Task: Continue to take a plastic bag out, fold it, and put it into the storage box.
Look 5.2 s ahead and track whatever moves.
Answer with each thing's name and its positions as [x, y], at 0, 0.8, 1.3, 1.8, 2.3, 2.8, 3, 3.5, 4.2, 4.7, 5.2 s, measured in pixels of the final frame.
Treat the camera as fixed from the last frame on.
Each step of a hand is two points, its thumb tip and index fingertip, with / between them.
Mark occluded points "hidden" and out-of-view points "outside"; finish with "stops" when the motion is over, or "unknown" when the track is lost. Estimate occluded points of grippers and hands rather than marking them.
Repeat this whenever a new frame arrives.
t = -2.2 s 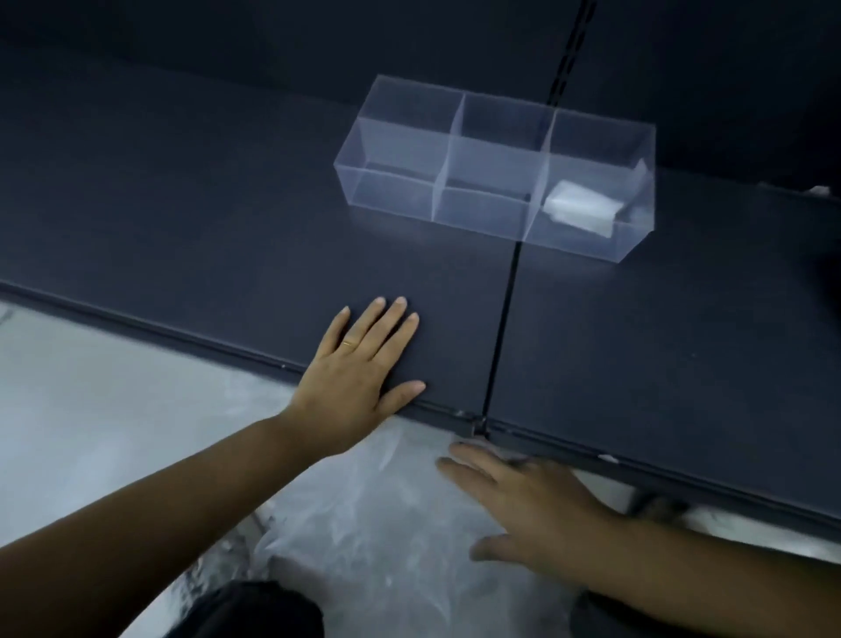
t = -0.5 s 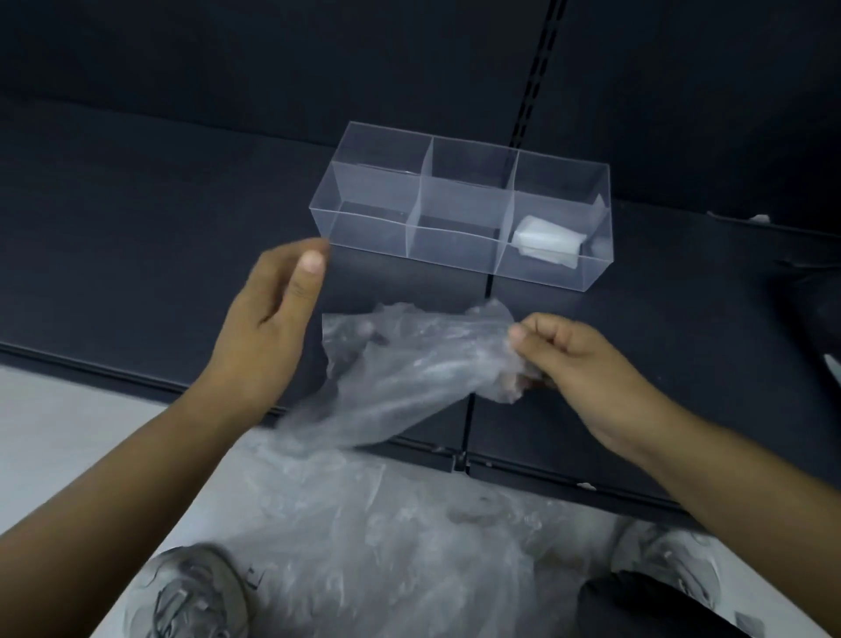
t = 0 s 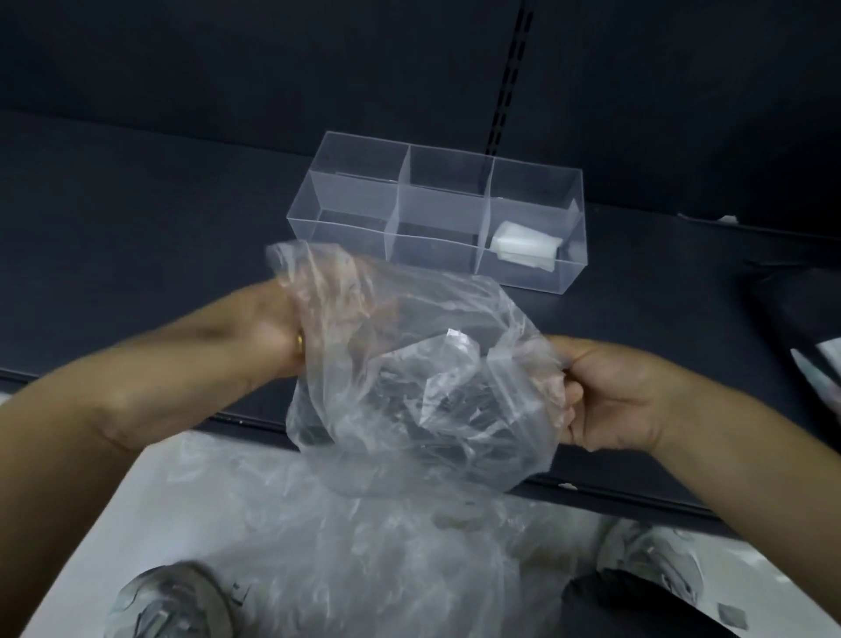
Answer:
clear plastic bag: [420, 375] [408, 419] [472, 370] [419, 416] [356, 404] [415, 414] [433, 413] [451, 425] [441, 407] [453, 390] [444, 407]
left hand: [343, 287]/[370, 302] [427, 361]/[410, 343] [331, 317]/[346, 339] [455, 309]/[450, 282] [334, 286]/[347, 312] [316, 314]/[314, 333] [311, 317]/[310, 333] [345, 324]/[344, 308] [396, 383]/[367, 326] [399, 387]/[371, 319] [400, 389]/[370, 321]
right hand: [508, 362]/[530, 366] [477, 368]/[472, 349] [580, 239]/[575, 263] [436, 272]/[441, 288] [447, 426]/[440, 387] [585, 295]/[590, 305] [602, 299]/[612, 303] [597, 318]/[609, 308] [588, 330]/[624, 384] [650, 289]/[639, 317] [620, 401]/[636, 410]

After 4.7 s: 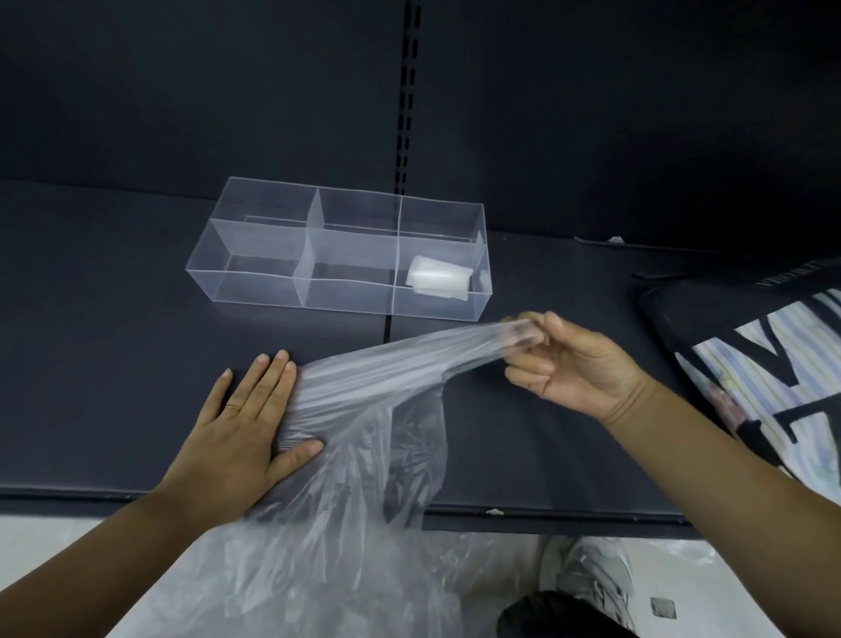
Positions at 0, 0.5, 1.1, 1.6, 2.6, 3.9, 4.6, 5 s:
clear plastic bag: [368, 434] [363, 451] [337, 420] [328, 436] [327, 414] [338, 411] [376, 426] [408, 426]
clear divided storage box: [348, 250] [348, 250] [348, 250] [348, 250] [348, 250] [348, 250] [351, 251] [325, 242]
left hand: [317, 436]/[288, 365] [318, 438]/[287, 367] [265, 367]/[218, 321] [250, 508]/[242, 532] [225, 514]/[219, 497] [238, 499]/[225, 484] [334, 432]/[310, 373] [365, 432]/[345, 365]
right hand: [533, 320]/[529, 345] [526, 424]/[542, 431] [443, 445]/[425, 404] [384, 522]/[397, 509] [500, 395]/[522, 426] [513, 376]/[544, 385] [443, 308]/[444, 280] [433, 279]/[431, 278]

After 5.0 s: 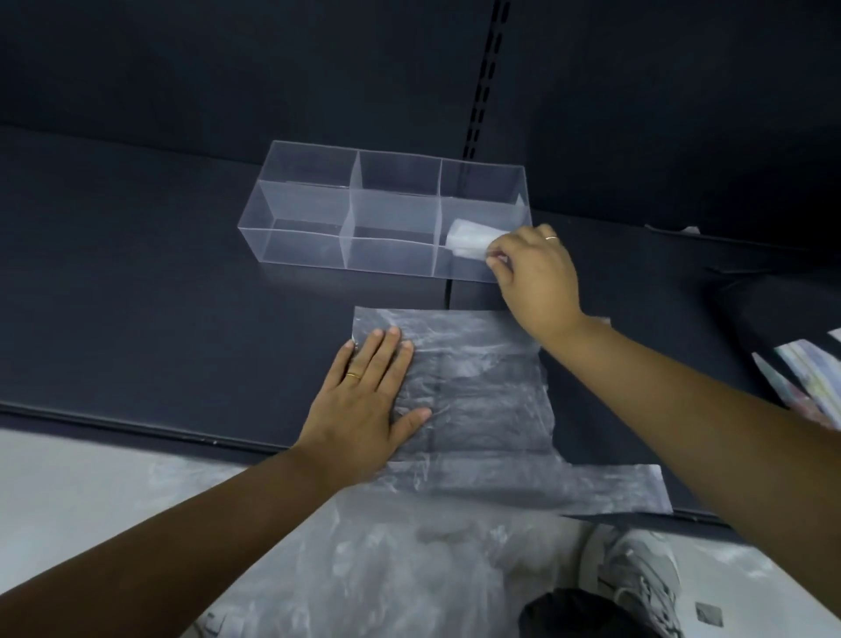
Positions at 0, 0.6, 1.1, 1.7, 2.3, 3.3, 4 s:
clear plastic bag: [467, 401] [476, 400] [453, 392] [449, 376] [445, 354] [462, 356] [459, 360]
left hand: [425, 403]/[406, 336] [423, 393]/[381, 327] [372, 494]/[398, 464] [336, 395]/[343, 402] [348, 315]/[337, 304] [419, 417]/[408, 347] [411, 410]/[420, 400]
right hand: [499, 257]/[495, 256] [559, 347]/[585, 308] [454, 514]/[446, 450] [605, 377]/[597, 389] [570, 315]/[588, 337] [518, 401]/[522, 362] [490, 440]/[497, 340]

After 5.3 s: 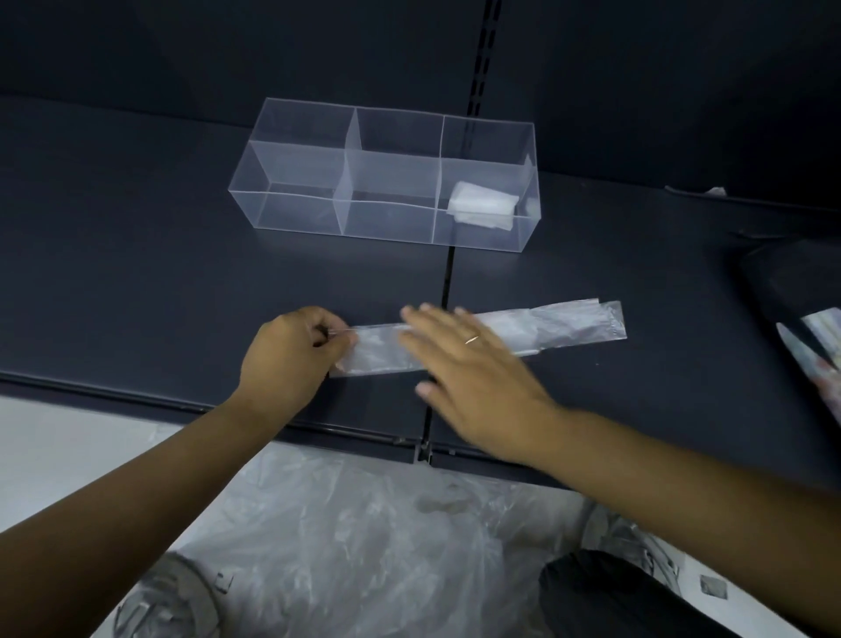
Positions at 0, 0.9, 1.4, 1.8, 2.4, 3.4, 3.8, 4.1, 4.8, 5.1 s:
clear plastic bag: [486, 330] [471, 340] [479, 344] [480, 351] [481, 365] [450, 349] [449, 385] [434, 367] [436, 354] [431, 364]
left hand: [352, 334]/[346, 337] [423, 406]/[386, 342] [425, 412]/[391, 341] [406, 405]/[410, 333] [519, 480]/[524, 394] [495, 353]/[523, 357] [388, 308]/[408, 319] [484, 438]/[475, 384] [447, 371]/[434, 413] [391, 353]/[402, 337]
right hand: [421, 383]/[404, 330] [583, 307]/[584, 308] [635, 333]/[629, 324] [589, 368]/[602, 364] [595, 393]/[603, 384] [507, 406]/[458, 382] [496, 406]/[501, 399] [495, 404]/[502, 393] [465, 383]/[465, 373] [453, 372]/[465, 365]

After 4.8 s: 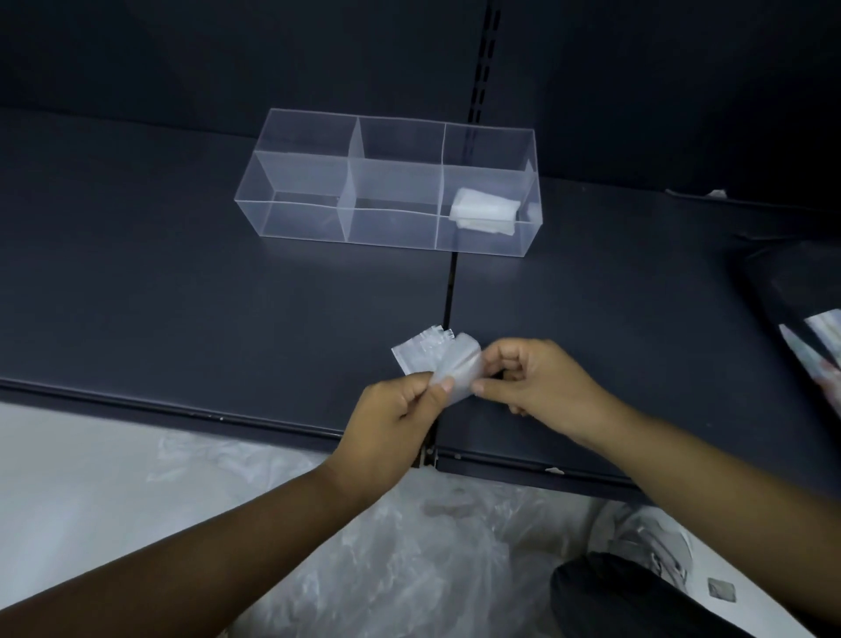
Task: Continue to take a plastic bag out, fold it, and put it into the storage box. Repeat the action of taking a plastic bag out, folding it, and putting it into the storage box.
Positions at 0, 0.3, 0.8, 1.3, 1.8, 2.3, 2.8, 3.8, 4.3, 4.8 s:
clear plastic bag: [440, 359] [436, 369] [443, 363] [439, 362] [451, 317] [482, 209] [485, 226] [479, 227] [474, 231] [489, 234]
left hand: [452, 376]/[440, 417] [396, 358]/[407, 342] [447, 394]/[421, 329] [451, 399]/[410, 317] [445, 317]/[448, 303] [402, 353]/[403, 344] [398, 365]/[402, 346] [398, 364]/[402, 346] [398, 365]/[402, 344] [352, 461]/[345, 396]
right hand: [469, 388]/[470, 377] [458, 376]/[469, 369] [443, 377]/[466, 346] [445, 380]/[461, 375] [464, 310]/[467, 289] [509, 199]/[512, 196] [485, 196]/[504, 223] [462, 197]/[484, 228] [456, 198]/[473, 205] [486, 594]/[473, 578]

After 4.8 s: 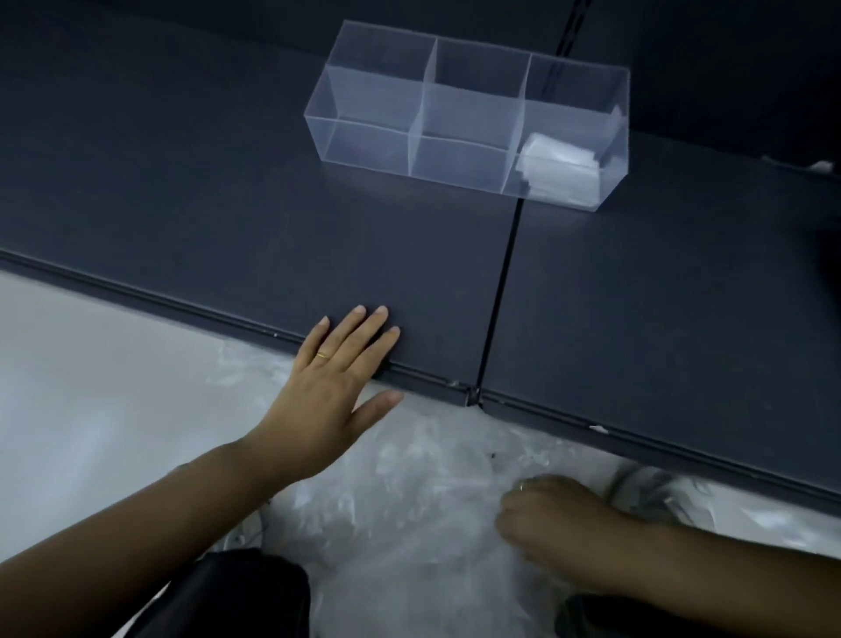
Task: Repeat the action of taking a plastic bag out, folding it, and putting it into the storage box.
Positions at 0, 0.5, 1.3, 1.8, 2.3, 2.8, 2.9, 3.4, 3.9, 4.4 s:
clear plastic bag: hidden [490, 342] [490, 334] [480, 326] [471, 301] [506, 372] [512, 367] [517, 363] [451, 320] [429, 311]
left hand: [404, 388]/[397, 329] [441, 312]/[442, 301] [517, 251]/[518, 255] [393, 195]/[398, 219] [361, 202]/[372, 232] [565, 252]/[531, 197] [536, 213]/[528, 217] [568, 249]/[546, 253] [422, 213]/[425, 240] [364, 206]/[366, 218]
right hand: [512, 533]/[499, 518] [583, 235]/[591, 200] [522, 317]/[518, 249] [655, 203]/[605, 234] [612, 224]/[603, 232] [520, 211]/[514, 234] [527, 199]/[524, 222] [536, 226]/[539, 241] [563, 321]/[555, 273] [628, 252]/[631, 272]

